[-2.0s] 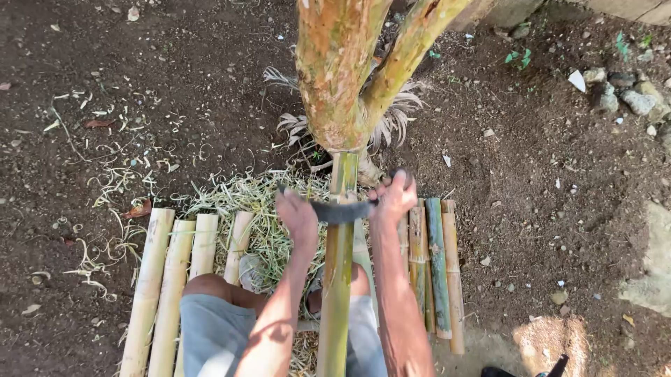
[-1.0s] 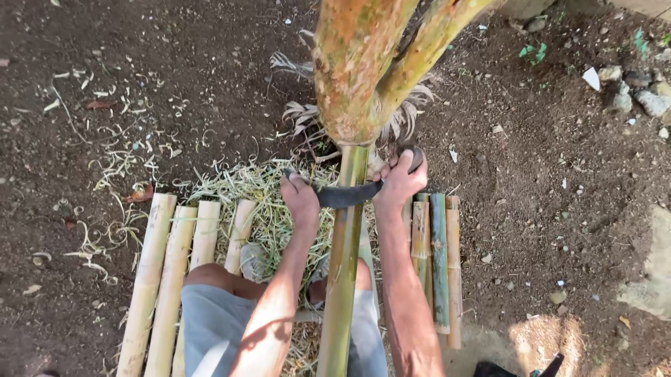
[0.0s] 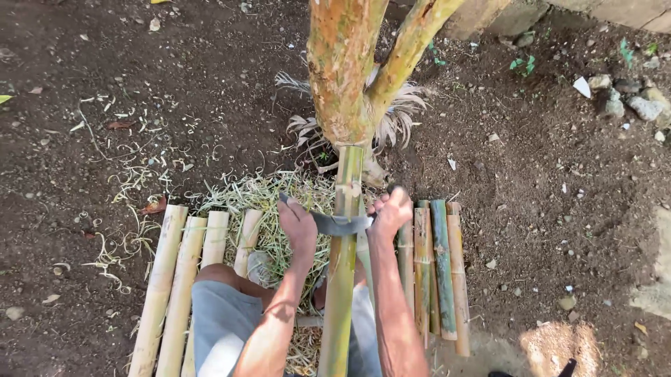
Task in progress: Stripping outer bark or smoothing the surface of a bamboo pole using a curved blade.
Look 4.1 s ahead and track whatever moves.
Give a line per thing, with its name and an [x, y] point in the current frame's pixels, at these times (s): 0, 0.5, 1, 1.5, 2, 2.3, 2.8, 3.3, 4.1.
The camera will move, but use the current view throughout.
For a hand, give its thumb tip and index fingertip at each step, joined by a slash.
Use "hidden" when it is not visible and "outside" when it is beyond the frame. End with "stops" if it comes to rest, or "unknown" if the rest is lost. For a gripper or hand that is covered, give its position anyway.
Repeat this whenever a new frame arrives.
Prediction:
curved blade knife: [342, 225] [341, 185] [342, 186] [344, 154] [345, 225] [346, 263] [352, 185] [349, 273] [355, 213]
left hand: [290, 200]/[296, 205] [291, 160]/[299, 167] [288, 159]/[295, 168] [294, 131]/[300, 143] [297, 198]/[301, 203] [296, 237]/[300, 246] [302, 157]/[307, 164] [296, 249]/[294, 251] [303, 185]/[307, 190]
right hand: [398, 189]/[393, 191] [396, 152]/[391, 155] [398, 149]/[394, 151] [398, 125]/[394, 130] [404, 187]/[399, 190] [406, 221]/[400, 223] [407, 150]/[400, 153] [406, 227]/[398, 227] [411, 173]/[403, 176]

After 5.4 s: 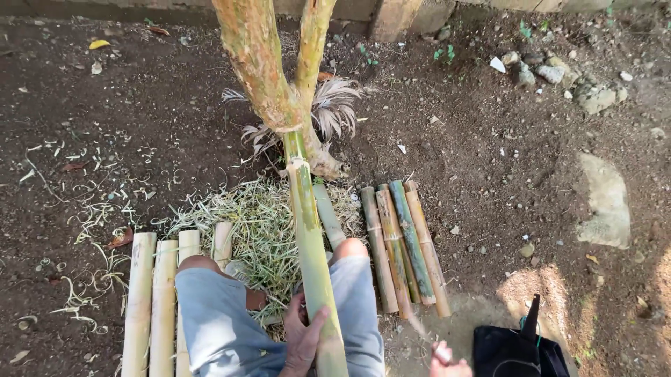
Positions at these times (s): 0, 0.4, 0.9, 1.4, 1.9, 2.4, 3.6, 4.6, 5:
curved blade knife: [423, 332] [429, 257] [365, 232] [390, 224] [351, 242] [355, 227] [347, 225] [366, 225] [347, 222]
long green bamboo pole: [312, 257] [301, 252] [317, 259] [314, 265] [316, 273] stops
left hand: [326, 310]/[315, 292] [313, 310]/[305, 294] [316, 301]/[336, 301] [321, 314]/[316, 304] [288, 312]/[284, 303] [246, 308]/[222, 280] [225, 293]/[189, 272] [228, 297]/[189, 283] [227, 296]/[188, 283]
right hand: [468, 373]/[462, 368] [455, 277]/[454, 277] [386, 262]/[387, 261] [395, 253]/[386, 238] [345, 267]/[351, 267] [348, 258]/[357, 265] [357, 269]/[364, 261] [365, 259]/[372, 256] [357, 260]/[364, 257]

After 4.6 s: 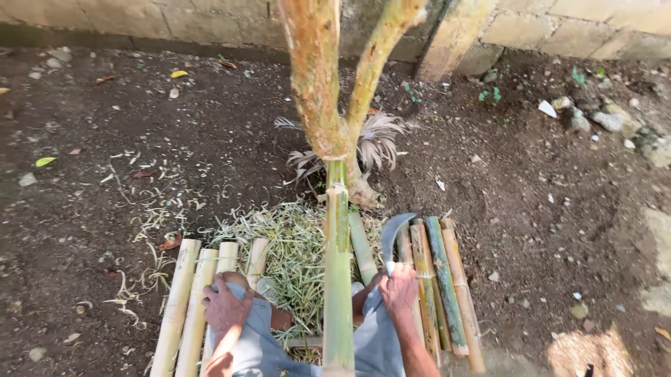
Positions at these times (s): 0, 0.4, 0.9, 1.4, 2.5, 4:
curved blade knife: [389, 241] [370, 235] [381, 235] [381, 235] [386, 234] [387, 231]

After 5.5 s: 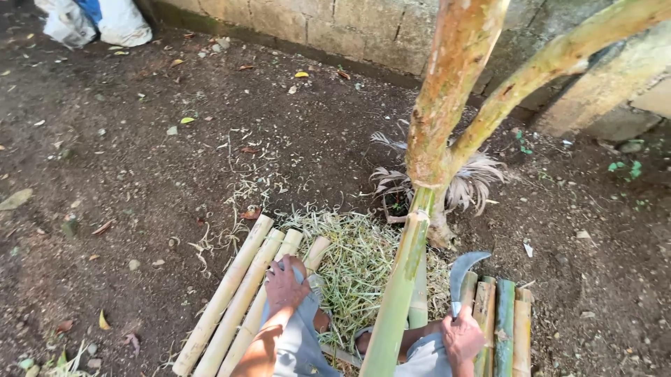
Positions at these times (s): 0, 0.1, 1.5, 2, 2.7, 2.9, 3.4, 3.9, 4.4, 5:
curved blade knife: [458, 274] [459, 275] [392, 299] [387, 294] [407, 242] [414, 231] [423, 228] [396, 286] [387, 315] [403, 252]
left hand: [307, 283]/[288, 256] [308, 284]/[288, 257] [376, 260]/[378, 252] [365, 261]/[372, 261] [383, 210]/[386, 216] [392, 200]/[391, 207] [403, 205]/[399, 211] [374, 259]/[376, 259] [364, 282]/[363, 283] [383, 221]/[381, 227]
right hand: [451, 314]/[459, 316] [452, 313]/[459, 317] [424, 316]/[430, 307] [418, 285]/[428, 290] [434, 235]/[441, 241] [442, 232]/[442, 228] [439, 223]/[445, 221] [426, 280]/[426, 277] [413, 307]/[417, 309] [429, 252]/[430, 251]

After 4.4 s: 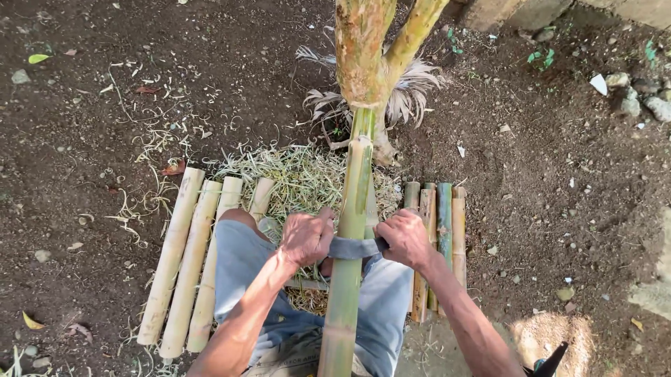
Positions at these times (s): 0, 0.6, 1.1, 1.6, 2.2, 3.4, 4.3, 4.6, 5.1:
curved blade knife: [355, 248] [362, 181] [359, 205] [360, 202] [367, 157] [353, 213] [357, 224] [361, 201] [370, 153]
left hand: [328, 223]/[327, 223] [337, 152]/[335, 158] [337, 173]/[335, 175] [335, 169]/[333, 177] [345, 129]/[341, 129] [325, 189]/[325, 195] [335, 191]/[329, 193] [339, 167]/[333, 174] [352, 123]/[346, 125]
right hand: [379, 234]/[383, 235] [386, 175]/[387, 175] [377, 202]/[385, 200] [379, 199]/[384, 197] [386, 160]/[387, 153] [379, 201]/[383, 197] [371, 202]/[381, 213] [377, 181]/[384, 195] [383, 155]/[390, 148]

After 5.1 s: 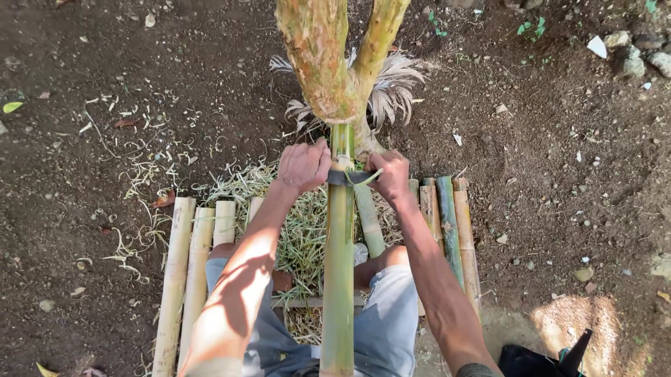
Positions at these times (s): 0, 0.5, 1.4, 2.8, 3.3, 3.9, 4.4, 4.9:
curved blade knife: [350, 178] [349, 266] [352, 178] [348, 171] [352, 160] [345, 183] [345, 157] [344, 200]
left hand: [326, 152]/[321, 152] [324, 233]/[322, 233] [333, 148]/[326, 151] [330, 141]/[324, 138] [328, 137]/[323, 137] [320, 161]/[315, 159] [319, 133]/[313, 138] [316, 169]/[315, 151]
right hand: [366, 176]/[371, 170] [364, 240]/[374, 252] [367, 165]/[372, 167] [367, 158]/[374, 165] [365, 149]/[367, 151] [365, 171]/[369, 172] [359, 138]/[367, 145] [364, 204]/[369, 197]

